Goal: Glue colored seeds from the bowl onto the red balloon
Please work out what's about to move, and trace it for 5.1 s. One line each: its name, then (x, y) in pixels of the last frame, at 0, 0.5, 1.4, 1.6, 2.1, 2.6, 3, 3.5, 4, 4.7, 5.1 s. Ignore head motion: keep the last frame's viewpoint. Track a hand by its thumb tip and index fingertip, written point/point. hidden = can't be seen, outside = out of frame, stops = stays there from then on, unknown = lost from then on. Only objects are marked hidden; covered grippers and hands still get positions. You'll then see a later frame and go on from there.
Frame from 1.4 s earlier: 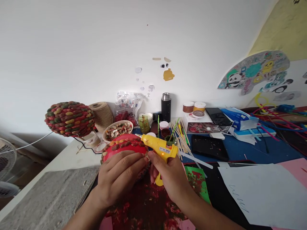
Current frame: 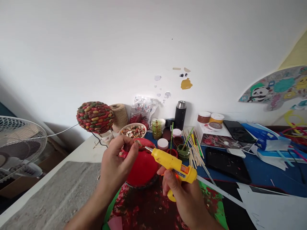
left hand: (134, 142)/(133, 151) (137, 145)/(136, 154) (139, 147)/(138, 157) (140, 148)/(138, 158) (140, 147)/(138, 157) (138, 147)/(137, 157) (137, 147)/(136, 157) (137, 147)/(136, 156) (135, 146)/(135, 156) stops
right hand: (164, 167)/(158, 182) (163, 166)/(157, 178) (163, 166)/(159, 183) (163, 165)/(159, 182) (164, 164)/(157, 179) (163, 167)/(154, 176) (164, 164)/(157, 180) (165, 164)/(161, 185) (164, 165)/(160, 185) (164, 164)/(152, 173) (164, 165)/(156, 181)

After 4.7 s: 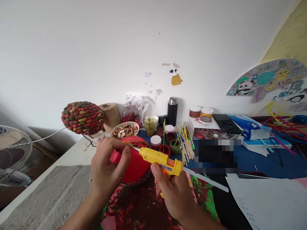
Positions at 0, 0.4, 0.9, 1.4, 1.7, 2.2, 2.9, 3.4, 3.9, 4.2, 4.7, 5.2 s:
right hand: (153, 161)/(144, 170) (152, 161)/(148, 178) (152, 160)/(146, 174) (152, 160)/(145, 174) (152, 160)/(155, 186) (152, 159)/(157, 186) (153, 160)/(154, 181) (153, 159)/(150, 176) (154, 158)/(154, 180) (154, 158)/(156, 182) (153, 158)/(156, 182) (155, 157)/(156, 179)

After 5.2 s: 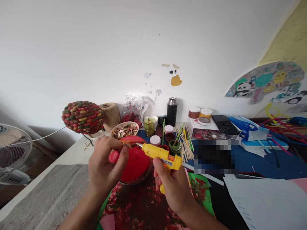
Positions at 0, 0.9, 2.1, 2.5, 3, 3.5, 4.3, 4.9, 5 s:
yellow glue gun: (162, 157) (166, 155) (162, 155) (163, 153) (160, 159) (157, 161) (157, 163) (160, 161) (160, 161)
orange painted seed shell: (127, 144) (114, 157) (148, 168) (147, 169) (142, 174) (138, 177) (136, 178) (109, 150) (110, 149)
left hand: (123, 145)/(123, 153) (110, 155)/(112, 161) (142, 167)/(149, 167) (143, 170)/(149, 167) (141, 174)/(141, 183) (136, 178)/(134, 188) (135, 180)/(132, 191) (112, 152)/(111, 157) (113, 150)/(111, 158)
right hand: (154, 156)/(155, 178) (157, 153)/(154, 169) (151, 161)/(161, 179) (150, 160)/(163, 183) (143, 165)/(147, 173) (141, 169)/(146, 180) (141, 170)/(144, 180) (145, 166)/(146, 179) (145, 167)/(145, 182)

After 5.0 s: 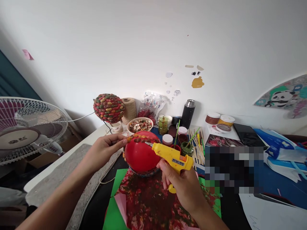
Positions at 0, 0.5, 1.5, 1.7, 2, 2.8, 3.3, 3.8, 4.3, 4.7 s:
yellow glue gun: (173, 158) (171, 159) (165, 162) (164, 162) (162, 164) (157, 167) (154, 169) (152, 172) (155, 169) (156, 169)
left hand: (133, 139)/(129, 146) (135, 138)/(130, 147) (136, 136)/(129, 145) (137, 136)/(129, 145) (138, 138)/(128, 146) (137, 136)/(127, 142) (128, 137)/(122, 142) (127, 138)/(121, 142) (129, 140)/(124, 143) (130, 137)/(126, 138)
right hand: (159, 160)/(157, 173) (158, 160)/(156, 174) (152, 164)/(152, 177) (151, 166)/(153, 180) (149, 168)/(150, 178) (146, 171)/(149, 185) (143, 175)/(150, 190) (143, 178)/(145, 188) (143, 174)/(143, 181) (144, 173)/(143, 179)

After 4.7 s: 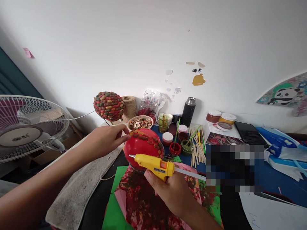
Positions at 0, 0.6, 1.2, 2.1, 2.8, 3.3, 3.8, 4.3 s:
yellow glue gun: (155, 166) (155, 166) (158, 164) (159, 164) (157, 164) (157, 164) (175, 155) (179, 151)
orange painted seed shell: (131, 134) (135, 133) (138, 133) (138, 133) (137, 133) (136, 133) (131, 140) (131, 140)
left hand: (130, 135)/(126, 136) (134, 135)/(132, 134) (137, 134)/(135, 135) (136, 133)/(135, 137) (136, 132)/(135, 136) (135, 132)/(133, 135) (117, 133)/(119, 134) (117, 127)/(111, 130)
right hand: (143, 170)/(142, 176) (144, 170)/(144, 180) (146, 166)/(146, 176) (145, 165)/(145, 173) (146, 167)/(146, 179) (145, 168)/(147, 181) (162, 154)/(160, 166) (165, 151)/(164, 160)

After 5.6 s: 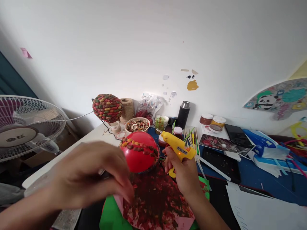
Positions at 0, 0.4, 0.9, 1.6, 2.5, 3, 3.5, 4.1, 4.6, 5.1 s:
yellow glue gun: (178, 148) (176, 149) (173, 151) (168, 153) (167, 155) (164, 157) (167, 155) (168, 158) (175, 158) (177, 158)
small painted seed shell: hidden hidden hidden hidden hidden hidden (126, 124) (139, 169) (147, 166) (153, 164)
right hand: (165, 146)/(163, 154) (164, 146)/(161, 156) (160, 149)/(157, 159) (156, 151)/(156, 164) (155, 154)/(155, 167) (151, 155)/(154, 171) (154, 154)/(154, 168) (154, 156)/(157, 167) (158, 159)/(165, 172) (158, 163)/(163, 160)

